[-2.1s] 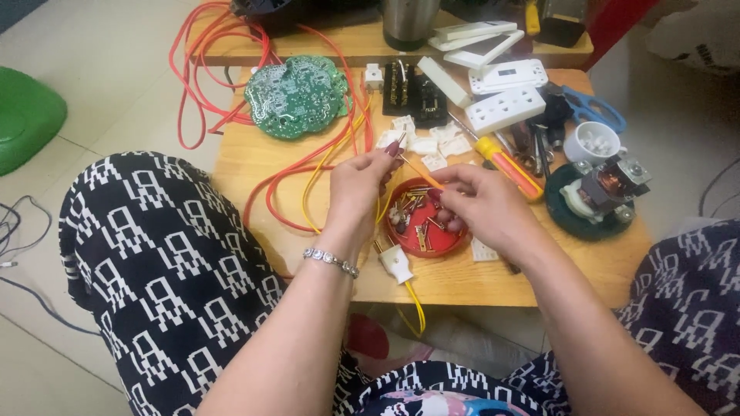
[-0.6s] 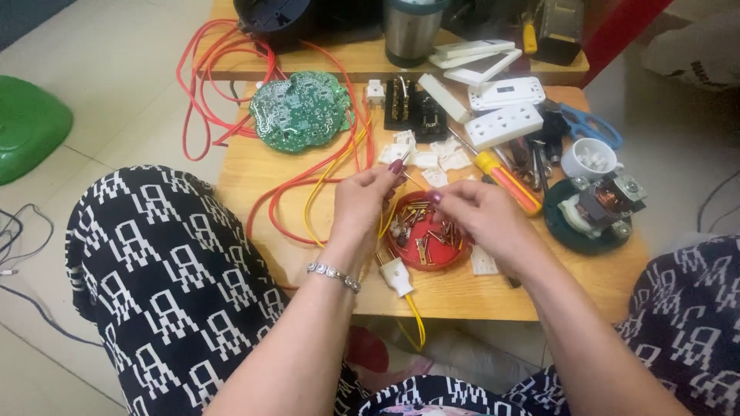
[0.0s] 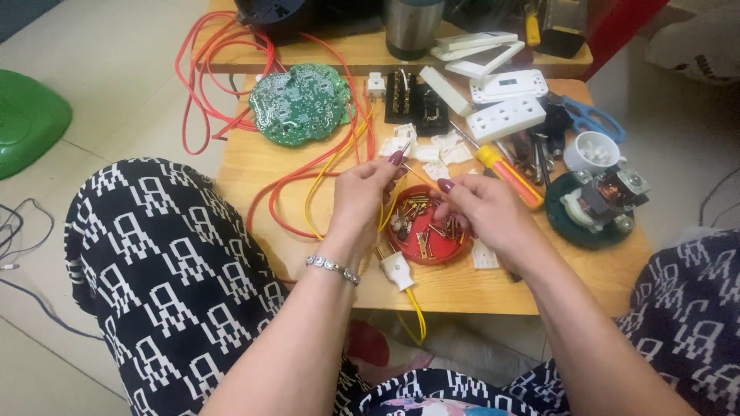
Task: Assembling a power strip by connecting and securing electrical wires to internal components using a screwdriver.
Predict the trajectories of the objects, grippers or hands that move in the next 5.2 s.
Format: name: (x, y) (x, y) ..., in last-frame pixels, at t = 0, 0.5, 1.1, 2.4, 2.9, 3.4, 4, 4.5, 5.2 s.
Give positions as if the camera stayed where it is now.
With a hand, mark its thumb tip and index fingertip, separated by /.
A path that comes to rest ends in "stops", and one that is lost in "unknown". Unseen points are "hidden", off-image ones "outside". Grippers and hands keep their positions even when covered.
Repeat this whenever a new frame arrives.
right hand: (448, 190)/(435, 197) (447, 192)/(437, 195) (437, 204)/(433, 188) (438, 195)/(422, 190) (442, 178)/(430, 195) (443, 196)/(426, 190) (439, 184)/(428, 197) (446, 206)/(434, 192) (449, 206)/(432, 184)

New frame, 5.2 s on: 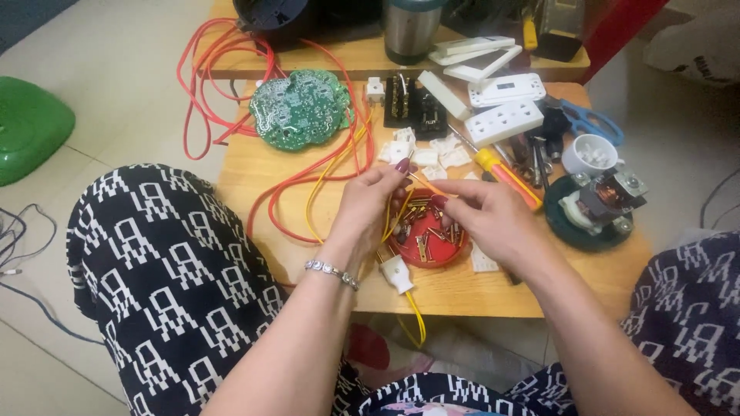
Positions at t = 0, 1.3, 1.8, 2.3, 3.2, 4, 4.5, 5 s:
small orange screwdriver: (430, 186) (433, 198) (440, 219) (438, 228) (431, 223) (485, 192) stops
yellow wire with white plug: (390, 221) (392, 227) (389, 237) (399, 241) (401, 241) (402, 238) (319, 238) (308, 243)
small brass terminal pin: (412, 155) (407, 162) (420, 183) (419, 195) (416, 190) hidden hidden hidden
left hand: (404, 167)/(406, 174) (403, 175)/(405, 179) (413, 192)/(409, 197) (413, 211)/(416, 210) (408, 202)/(410, 205) (427, 198)/(433, 211) (442, 222)/(439, 221) (401, 211)/(398, 197)
right hand: (450, 210)/(432, 188) (442, 221)/(429, 191) (459, 245)/(440, 214) (455, 254)/(440, 227) (449, 247)/(437, 220) (466, 193)/(457, 209) (464, 200)/(459, 208) (468, 207)/(462, 209)

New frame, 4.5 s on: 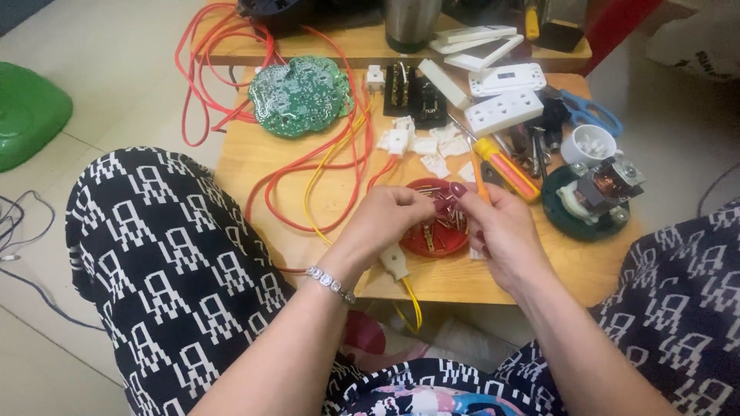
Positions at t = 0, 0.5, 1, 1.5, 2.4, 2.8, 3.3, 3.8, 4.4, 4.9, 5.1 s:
small orange screwdriver: (481, 187) (479, 187) (466, 205) (475, 208) (441, 192) (423, 194) (424, 195) (443, 215) (437, 213) (430, 203) (435, 206)
yellow wire with white plug: (314, 226) (304, 232) (305, 232) (314, 226) (392, 212) stops
left hand: (438, 211)/(435, 210) (397, 201)/(394, 187) (395, 200)/(396, 193) (407, 199)/(412, 183) (401, 169)/(406, 167) (394, 163)/(404, 167) (394, 163)/(407, 171) (400, 170)/(410, 174) (405, 176)/(406, 177) stops
right hand: (459, 190)/(455, 198) (463, 197)/(458, 199) (457, 221)/(461, 221) (455, 225)/(459, 219) (448, 211)/(438, 191) (444, 217)/(432, 199) (444, 218)/(429, 204) (446, 205)/(441, 211) (444, 210)/(429, 210) (437, 228)/(429, 201) (448, 212)/(431, 206)

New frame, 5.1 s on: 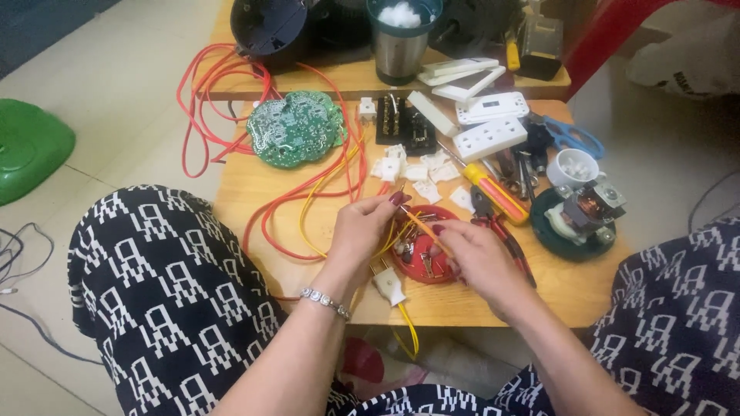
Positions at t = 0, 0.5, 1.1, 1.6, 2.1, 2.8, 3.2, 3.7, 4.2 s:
small orange screwdriver: (427, 230) (424, 222) (423, 219) (425, 222) (426, 223) (429, 225) (435, 228) (436, 218) (465, 202)
yellow wire with white plug: (391, 239) (393, 237) (392, 237) (392, 237) (392, 238) (392, 239) (392, 237) (391, 234) (315, 250)
left hand: (402, 200)/(403, 201) (405, 200)/(404, 198) (398, 197)/(398, 196) (401, 199)/(401, 196) (402, 197)/(404, 198) (399, 197)/(401, 199) (398, 204)/(402, 196) (403, 204)/(398, 193) (435, 215)/(437, 203)
right hand: (440, 235)/(424, 230) (447, 241)/(430, 228) (444, 240)/(430, 225) (444, 244)/(430, 225) (438, 247)/(429, 221) (443, 249)/(434, 229) (438, 246)/(434, 224) (440, 239)/(437, 222) (449, 208)/(445, 221)

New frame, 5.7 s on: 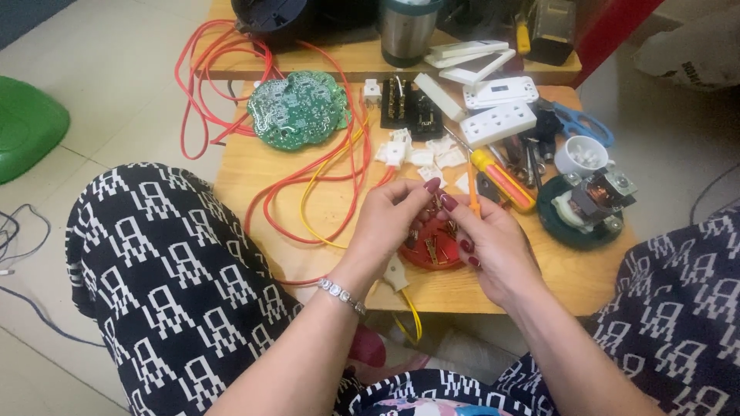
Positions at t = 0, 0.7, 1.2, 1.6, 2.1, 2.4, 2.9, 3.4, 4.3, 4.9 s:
small orange screwdriver: (474, 199) (469, 201) (482, 198) (472, 203) (473, 201) (492, 201) (483, 196) (466, 199) stops
yellow wire with white plug: (319, 237) (320, 236) (390, 226) (388, 230) (396, 232) (424, 249) (418, 254) (419, 262) stops
left hand: (434, 191)/(436, 197) (433, 195)/(437, 201) (371, 156)/(374, 164) (403, 209)/(397, 210) (412, 211)/(416, 209) (443, 224)/(444, 215) (405, 175)/(402, 175) (402, 177)/(405, 179) (406, 173)/(399, 172) (399, 179)/(399, 180)
right hand: (447, 197)/(446, 205) (443, 205)/(443, 210) (459, 210)/(450, 206) (450, 219)/(443, 214) (448, 200)/(439, 211) (457, 198)/(458, 203) (454, 198)/(450, 202) (443, 215)/(440, 217) (445, 215)/(441, 223) (451, 214)/(445, 212)

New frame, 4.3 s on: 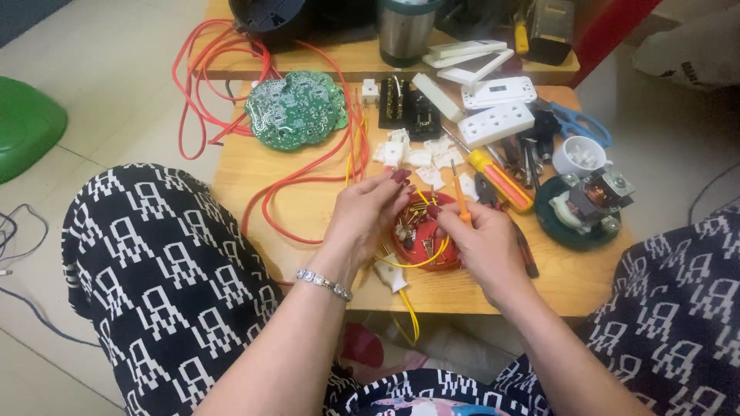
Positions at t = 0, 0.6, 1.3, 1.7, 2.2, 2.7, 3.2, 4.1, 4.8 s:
small brass terminal pin: (409, 179) (409, 180) (413, 183) (415, 185) (417, 189) (423, 188) (423, 186) (427, 188) (425, 174)
left hand: (403, 174)/(396, 173) (396, 180)/(397, 181) (403, 180)/(405, 186) (408, 181)/(405, 186) (413, 180)/(409, 189) (418, 181)/(415, 186) (414, 181)/(418, 181) (418, 180)/(423, 182) (422, 182)/(425, 182)

